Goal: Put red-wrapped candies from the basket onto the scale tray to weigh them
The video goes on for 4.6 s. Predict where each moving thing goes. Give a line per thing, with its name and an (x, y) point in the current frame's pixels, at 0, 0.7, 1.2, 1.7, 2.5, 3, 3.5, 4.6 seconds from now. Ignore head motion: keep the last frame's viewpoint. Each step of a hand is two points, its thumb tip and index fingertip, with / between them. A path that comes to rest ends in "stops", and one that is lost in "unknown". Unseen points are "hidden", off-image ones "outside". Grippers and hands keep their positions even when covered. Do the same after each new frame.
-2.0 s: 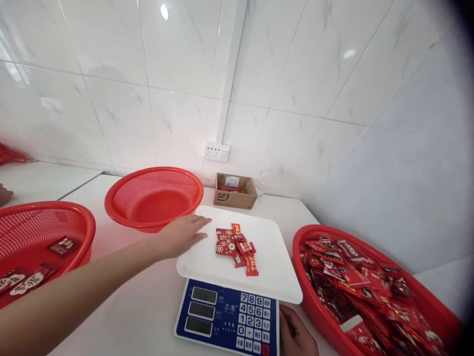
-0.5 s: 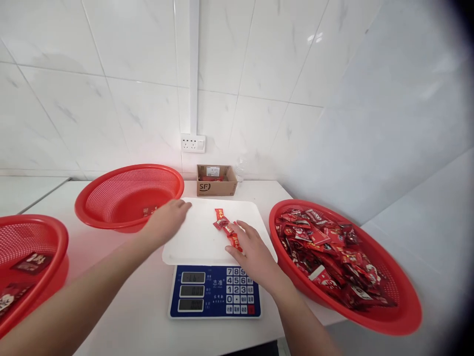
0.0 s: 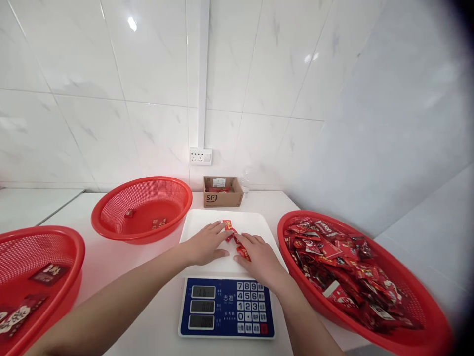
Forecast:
bunch of small bright red candies: (236, 240) (238, 237) (229, 235) (226, 237) (159, 203) (157, 222) stops
left hand: (228, 253)/(233, 233) (214, 223)/(215, 220) (225, 225)/(232, 234) (217, 225)/(225, 229) (169, 201)/(163, 197) (162, 232)/(166, 228) (172, 251)/(173, 247) (170, 250)/(172, 246)
right hand: (238, 254)/(233, 234) (242, 242)/(237, 234) (227, 237)/(221, 229) (225, 236)/(222, 220) (268, 269)/(262, 260) (302, 267)/(292, 257) (295, 268)/(290, 252) (267, 220)/(264, 213)

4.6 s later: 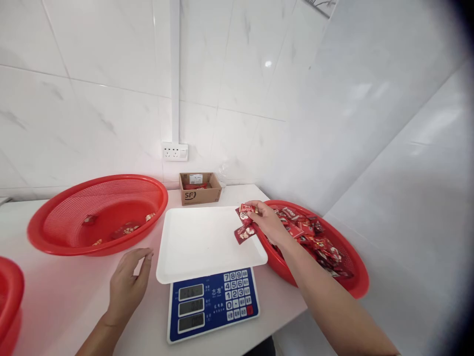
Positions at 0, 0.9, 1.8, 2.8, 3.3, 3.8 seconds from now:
bunch of red and white wrapped candies: (245, 222) (211, 241) (213, 239) (212, 231) stops
right hand: (247, 212)/(244, 206) (219, 228)/(215, 223) (221, 233)/(217, 231) (253, 227)/(249, 210) (268, 243)/(271, 242) (271, 247)/(273, 248)

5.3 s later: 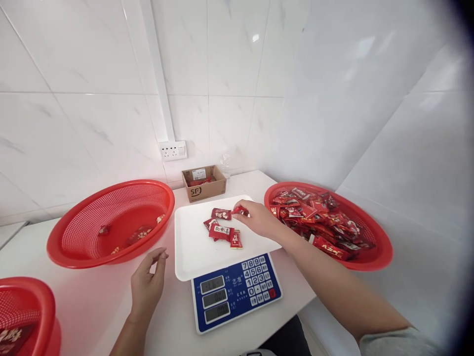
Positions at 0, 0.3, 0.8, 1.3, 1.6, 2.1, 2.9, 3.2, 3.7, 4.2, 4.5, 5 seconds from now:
red candy packet with white label: (221, 231) (221, 231) (219, 234) (216, 245) (222, 232) (219, 231) (218, 237) (218, 245) (218, 245) (218, 245) (221, 245) (221, 243)
left hand: (166, 255)/(165, 251) (166, 254)/(165, 251) (165, 255)/(164, 250) (167, 255)/(167, 251) (165, 255)/(165, 251) (165, 255)/(164, 251) (165, 255)/(165, 251) (165, 255)/(165, 251) (165, 256)/(166, 251) (190, 257)/(192, 249) (226, 256)/(234, 246) (227, 249)/(230, 230)
right hand: (234, 214)/(234, 215) (235, 217)/(230, 209) (230, 231)/(219, 231) (220, 245)/(211, 241) (226, 237)/(216, 222) (234, 235)/(226, 215) (228, 239)/(217, 234) (214, 235)/(209, 222) (224, 226)/(218, 216) (252, 249)/(245, 234) (242, 246)/(234, 234) (234, 237)/(229, 225)

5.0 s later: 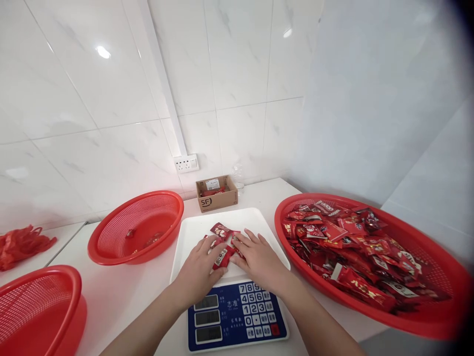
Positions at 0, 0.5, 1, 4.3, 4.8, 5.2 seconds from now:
red perforated plastic basket: (137, 226) (137, 226) (137, 226) (125, 256) (140, 229) (138, 230)
left hand: (222, 266)/(228, 246) (240, 265)/(234, 232) (246, 255)/(244, 234) (128, 301)/(141, 285) (165, 244)/(171, 233) (223, 265)/(229, 253)
right hand: (229, 255)/(229, 240) (246, 256)/(238, 251) (268, 269)/(259, 263) unknown

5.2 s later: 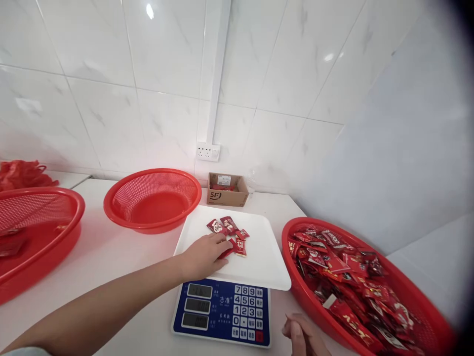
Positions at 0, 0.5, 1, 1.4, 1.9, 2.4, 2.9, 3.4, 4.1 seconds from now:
bunch of red and white wrapped candies: (230, 232) (230, 232) (235, 232) (236, 234) (231, 237) (235, 245) (233, 244) (227, 242) hidden
red candy packet with white label: (224, 250) (202, 239) (161, 218) stops
left hand: (227, 260)/(235, 251) (190, 211)/(192, 203) (223, 233)/(230, 228) (228, 239)/(230, 237) (233, 240)/(237, 232) (238, 221)/(244, 237) (234, 220)/(240, 232) (239, 242)/(233, 222) (176, 210)/(171, 195)

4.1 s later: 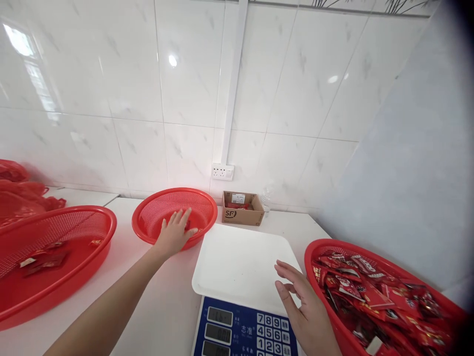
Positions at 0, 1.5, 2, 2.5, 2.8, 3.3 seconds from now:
handful of red-wrapped candies: hidden hidden (333, 293) (339, 292) (342, 292) (321, 263)
right hand: (279, 283)/(273, 269) (331, 288)/(327, 300) (320, 299)/(315, 286) unknown

